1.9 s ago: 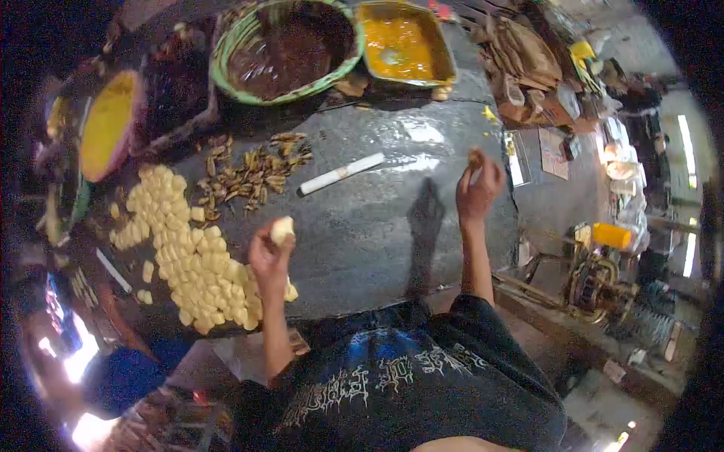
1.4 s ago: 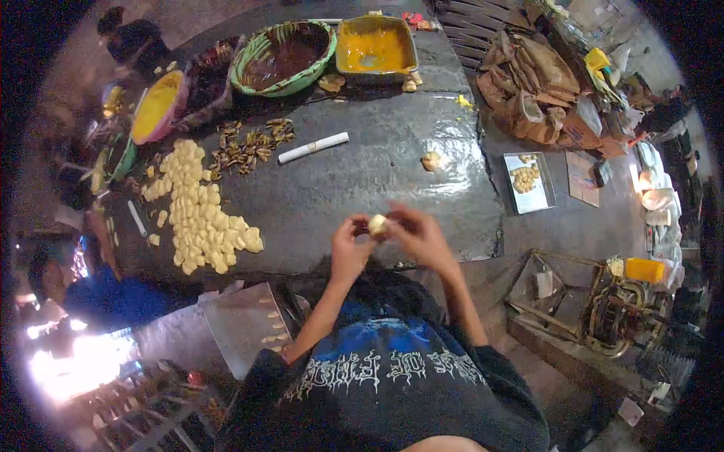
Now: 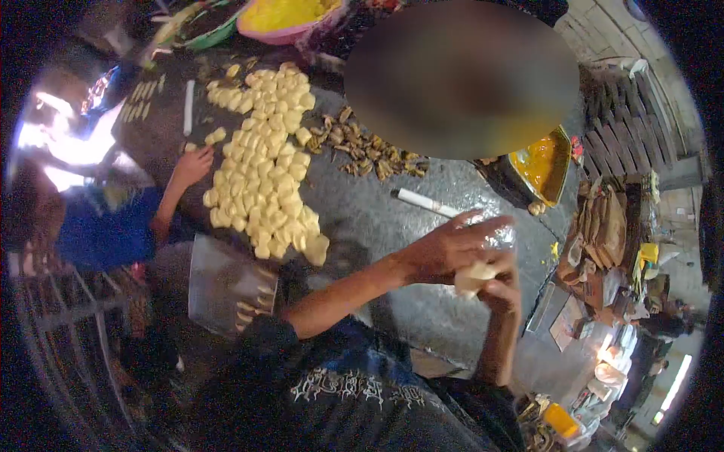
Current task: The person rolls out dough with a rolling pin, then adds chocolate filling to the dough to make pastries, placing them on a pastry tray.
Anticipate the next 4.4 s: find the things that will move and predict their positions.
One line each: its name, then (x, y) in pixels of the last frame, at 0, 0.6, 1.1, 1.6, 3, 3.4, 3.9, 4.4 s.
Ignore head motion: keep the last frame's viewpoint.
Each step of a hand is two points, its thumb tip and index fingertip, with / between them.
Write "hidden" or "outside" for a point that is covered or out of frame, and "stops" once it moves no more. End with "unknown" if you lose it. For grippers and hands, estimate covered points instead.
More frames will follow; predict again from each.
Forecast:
pale dough piece: (477, 275) (466, 166) (453, 108) (512, 155) (303, 169) (310, 139) (347, 148) (460, 351)
brown banana slice: hidden hidden hidden hidden hidden hidden (388, 153) (461, 361)
left hand: (480, 281)/(502, 254) (369, 158)/(368, 145) (398, 189)/(400, 182) (440, 245)/(445, 238) (291, 174)/(296, 161) (296, 146)/(303, 132) (342, 163)/(328, 131) (463, 328)/(448, 265)
right hand: (492, 282)/(481, 253) (442, 111)/(446, 114) (450, 110)/(456, 115) (533, 157)/(516, 152) (374, 177)/(371, 167) (371, 172)/(364, 161) (390, 162)/(393, 157) (479, 433)/(491, 425)

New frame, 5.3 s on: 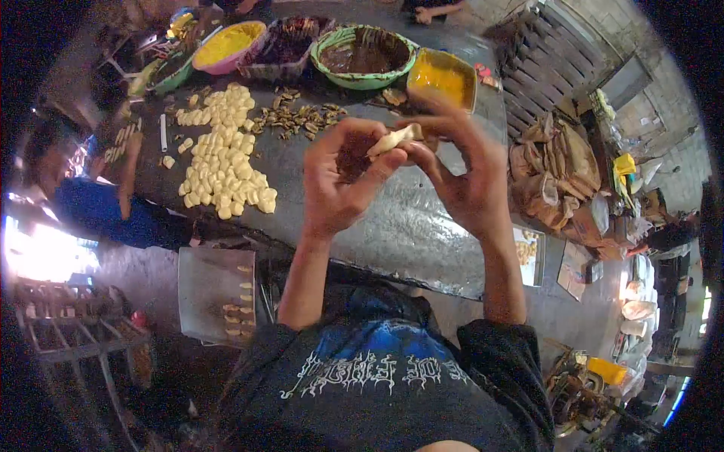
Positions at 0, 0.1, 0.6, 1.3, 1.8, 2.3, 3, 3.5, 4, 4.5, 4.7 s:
white rolling pin: (356, 142) (356, 142) (356, 142) (360, 144) (348, 207) (358, 211) (362, 194) (368, 172) (358, 126) stops
pale dough piece: (394, 141) (381, 161) (355, 210) (354, 207) (354, 210) (356, 206) (354, 197) (354, 197) (351, 183) (356, 175) (356, 168)
left hand: (398, 156)/(386, 136) (386, 167)/(378, 156) (351, 205)/(344, 193) (347, 198)/(345, 194) (319, 189)/(315, 173) (349, 191)/(345, 172) (350, 148)/(344, 128) (356, 165)/(352, 148) (341, 190)/(343, 171) (352, 177)/(345, 155) (347, 161)/(339, 142)
right hand: (410, 149)/(410, 123) (402, 166)/(397, 149) (363, 207)/(375, 194) (374, 151)/(367, 135) (376, 218)/(364, 202) (365, 202)/(375, 186) (371, 161)/(387, 143) (362, 184)/(364, 161) (364, 194)/(364, 176) (354, 174)/(371, 154) (360, 169)/(374, 147)

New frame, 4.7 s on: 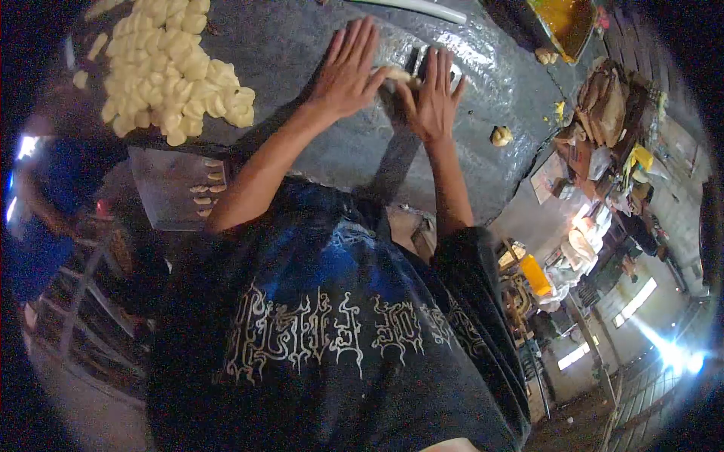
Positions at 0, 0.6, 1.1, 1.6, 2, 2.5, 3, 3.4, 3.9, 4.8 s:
pale dough piece: (397, 76) (526, 178) (480, 196) stops
pale dough piece: (501, 136) (501, 136) (501, 136) (434, 102) (387, 46) (388, 24) outside outside outside (456, 80)
left hand: (387, 67)/(380, 27) (357, 137)/(353, 109) (367, 158)/(364, 135) (438, 151)/(434, 119) (372, 36)/(362, 24) outside outside outside outside (451, 123)/(458, 117)
right hand: (402, 78)/(435, 51) (527, 200)/(528, 191) (505, 204)/(516, 197) (464, 139)/(456, 128) (393, 45)/(394, 29) outside unknown

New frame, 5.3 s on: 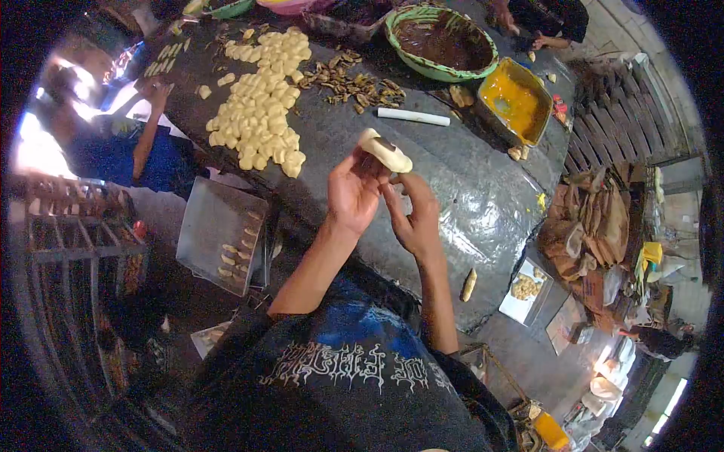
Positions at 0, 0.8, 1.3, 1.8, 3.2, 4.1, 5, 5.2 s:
white rolling pin: (414, 116) (414, 116) (414, 116) (414, 116) (414, 116) (414, 116) (422, 132) (416, 182)
pale dough piece: (386, 151) (265, 84) (273, 74) (312, 82) (304, 63) (398, 209) (393, 201) (393, 201)
left hand: (350, 154)/(366, 141) (253, 89)/(268, 79) (255, 83)/(269, 71) (288, 97)/(310, 80) (313, 79)/(316, 66) (397, 200)/(393, 181) (364, 150)/(368, 143) (354, 145)/(357, 132)
right hand: (385, 189)/(392, 172) (348, 85)/(349, 81) (328, 83)/(332, 80) (320, 60)/(323, 48) (319, 81)/(330, 64) (407, 209)/(426, 208) (427, 144)/(426, 129) (425, 197)/(423, 181)

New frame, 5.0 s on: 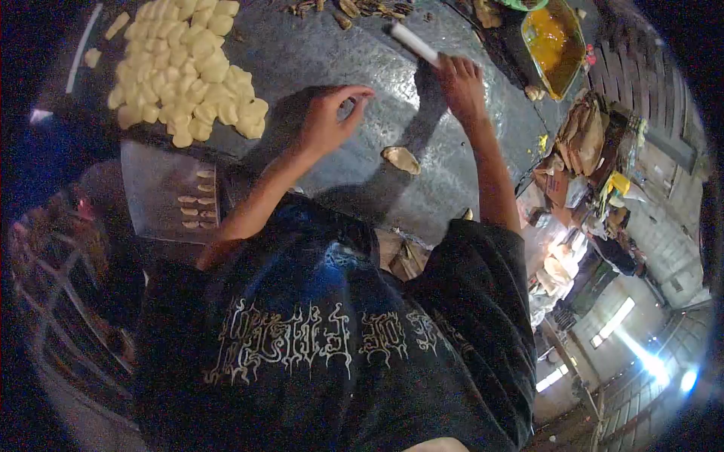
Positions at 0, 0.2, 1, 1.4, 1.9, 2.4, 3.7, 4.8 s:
white rolling pin: (434, 56) (424, 128) (408, 157) (417, 130) (413, 132) (423, 132) hidden hidden
pale dough piece: (400, 159) (400, 159) (400, 163) (407, 147) (407, 148) (415, 159) (416, 117) (465, 222)
left hand: (366, 102)/(371, 90) (355, 102)/(359, 81) (402, 143)/(403, 113) (422, 97)/(426, 67) (409, 188)/(418, 171) (408, 188)/(419, 176) (407, 118)/(408, 79) (327, 183)/(318, 165)
right hand: (439, 73)/(440, 53) (434, 145)/(433, 126) (416, 159)/(437, 135) (438, 117)/(463, 94) (420, 128)/(437, 100) (437, 121)/(468, 101) (419, 128)/(433, 105) (476, 251)/(475, 253)

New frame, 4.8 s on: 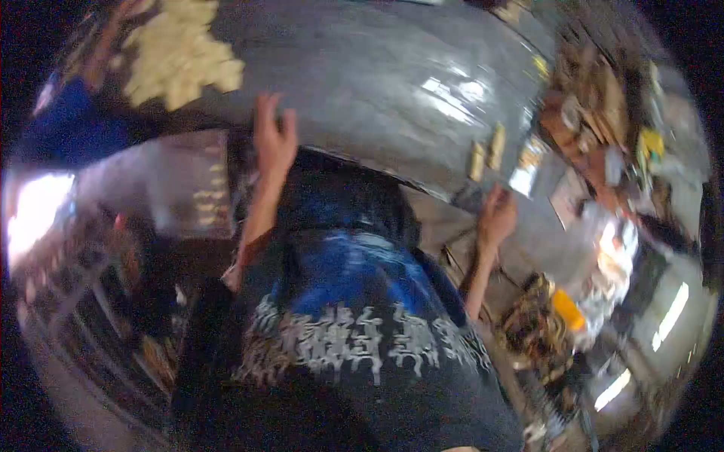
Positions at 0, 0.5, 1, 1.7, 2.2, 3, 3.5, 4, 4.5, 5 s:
round dough piece: hidden hidden hidden hidden hidden (322, 89) (270, 29) (242, 22) stops
elongated dough piece: hidden (219, 75) (228, 78) (319, 81) (377, 124) (361, 155) (393, 49) stops
elongated dough piece: hidden hidden hidden hidden (231, 65) (231, 65) (231, 65) (221, 71) (230, 104) (438, 45)
small dough piece: hidden hidden hidden hidden hidden hidden hidden hidden (215, 67) (389, 144)
left hand: (288, 111)/(277, 95) (199, 86)/(196, 78) (199, 69)/(201, 66) (240, 66)/(253, 81) (315, 71)/(327, 75) (308, 73)/(321, 88) (256, 38)/(265, 31) (215, 26)/(220, 19) (231, 58)/(240, 72) (398, 154)/(390, 137)
right hand: (494, 186)/(497, 195) (267, 82)/(269, 67) (230, 67)/(235, 65) (320, 60)/(327, 65) (391, 119)/(401, 122) (348, 181)/(350, 150) (388, 64)/(409, 65) (216, 65)/(221, 57) (237, 109)/(248, 110) (414, 110)/(418, 98)

